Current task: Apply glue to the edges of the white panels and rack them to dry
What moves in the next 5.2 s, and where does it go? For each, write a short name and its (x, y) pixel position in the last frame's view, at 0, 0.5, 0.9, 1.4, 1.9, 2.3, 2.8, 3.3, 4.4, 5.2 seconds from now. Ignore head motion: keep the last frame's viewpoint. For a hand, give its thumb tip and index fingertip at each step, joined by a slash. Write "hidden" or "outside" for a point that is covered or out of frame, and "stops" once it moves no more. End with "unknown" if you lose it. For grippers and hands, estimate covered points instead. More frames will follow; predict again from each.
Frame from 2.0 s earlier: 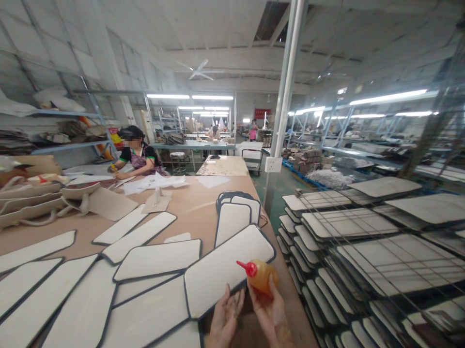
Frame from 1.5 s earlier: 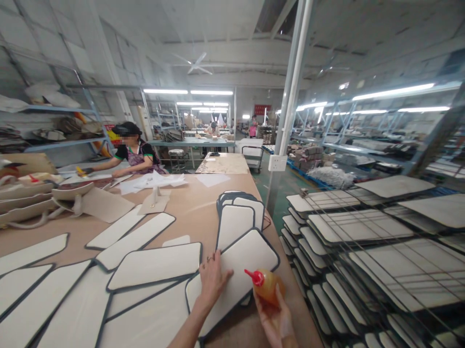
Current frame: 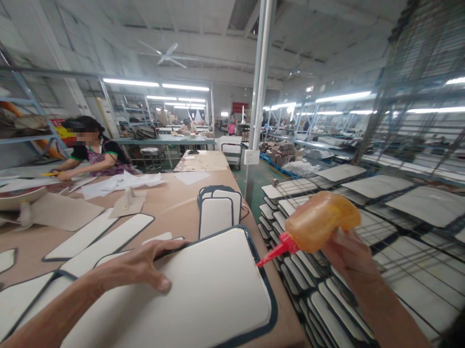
amber glue bottle with red nozzle: (320, 222) (327, 233) (328, 236) (332, 240) (323, 237) (311, 238) (301, 243) (291, 253) (296, 261) (281, 239)
white panel with dark border: (182, 298) (182, 296) (182, 292) (190, 273) (204, 262) (207, 260) (207, 255) (213, 238) (220, 212) (237, 223)
left hand: (167, 283)/(188, 243) (169, 278)/(191, 241) (169, 275)/(193, 240) (183, 262)/(204, 236) (199, 246)/(212, 227) (201, 235)/(212, 221) (205, 222)/(214, 213) (209, 210)/(214, 204) (207, 202)/(206, 200) (230, 204)/(230, 194)
right hand: (328, 225)/(321, 204) (338, 234)/(325, 210) (338, 239)/(324, 218) (334, 244)/(346, 227) (321, 244)/(336, 232) (312, 244)/(325, 234) (302, 252)/(314, 235) (294, 259)/(305, 241) (293, 267)/(308, 259) (290, 240)/(304, 222)

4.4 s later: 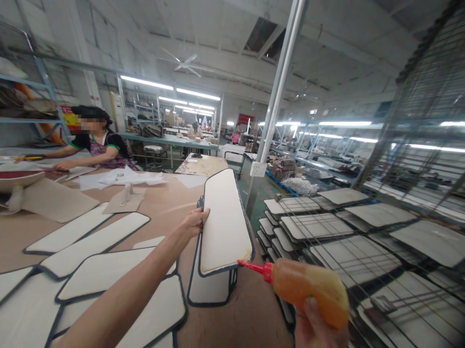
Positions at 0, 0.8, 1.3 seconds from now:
amber glue bottle with red nozzle: (307, 288) (292, 261) (357, 316)
white panel with dark border: (225, 222) (243, 236) (285, 265)
left hand: (213, 210)/(213, 208) (238, 216)/(237, 204) (283, 242)/(285, 227)
right hand: (305, 295)/(320, 287) (303, 264)/(316, 245) (376, 324)/(400, 292)

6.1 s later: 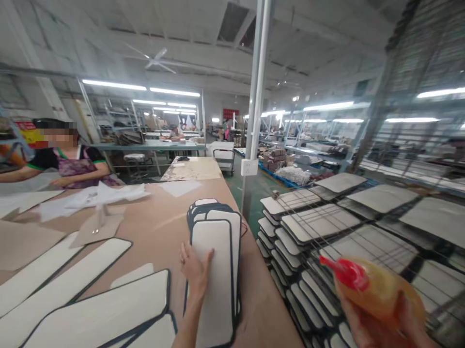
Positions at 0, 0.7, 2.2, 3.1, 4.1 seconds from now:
amber glue bottle with red nozzle: (378, 292) (345, 233) (386, 268) hidden hidden
white panel with dark border: (211, 278) (208, 307) outside outside (204, 333)
left hand: (209, 247)/(188, 240) (236, 270)/(237, 249) (249, 310)/(253, 302) (234, 287)/(241, 285) (220, 261)/(223, 260)
right hand: (384, 281)/(360, 271) (361, 228)/(348, 211) (405, 276)/(385, 232) unknown

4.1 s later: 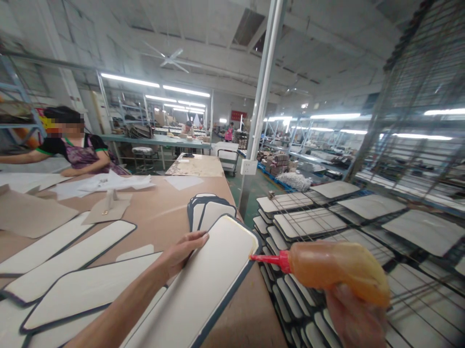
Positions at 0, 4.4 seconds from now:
white panel with dark border: (196, 288) (209, 273)
left hand: (214, 237)/(216, 239) (182, 293)/(194, 287)

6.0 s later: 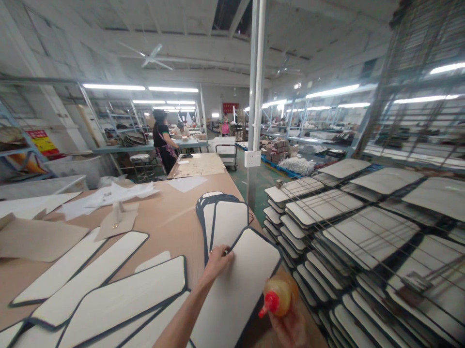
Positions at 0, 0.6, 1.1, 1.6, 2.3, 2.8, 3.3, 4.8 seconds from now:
amber glue bottle with red nozzle: (279, 295) (324, 257) (350, 275) (362, 282) (358, 264) (347, 266) (336, 274) (329, 310)
white panel with dark border: hidden outside outside outside (187, 325) (197, 311) (203, 309) (196, 279)
right hand: (291, 294)/(281, 285) (343, 262)/(323, 236) (371, 289)/(339, 238) (386, 298)/(352, 241) (365, 273)/(370, 244) (349, 272)/(360, 240) (339, 282)/(350, 247) (341, 330)/(332, 265)

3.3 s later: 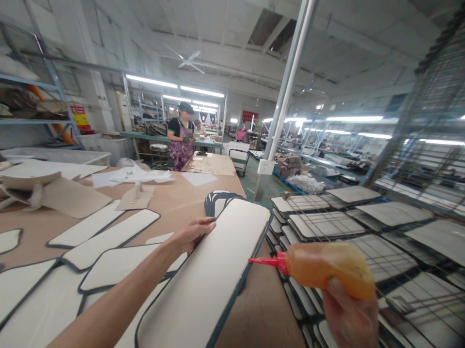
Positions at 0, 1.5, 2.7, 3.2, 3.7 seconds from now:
amber glue bottle with red nozzle: (325, 268) (315, 291) hidden (270, 282) (279, 262)
white panel with dark border: (211, 276) (205, 254) (228, 241) (226, 253) (225, 254)
left hand: (222, 226)/(222, 221) (200, 212)/(198, 212) (221, 210)/(218, 209) stops
right hand: (327, 272)/(341, 251) (322, 302)/(323, 261) unknown

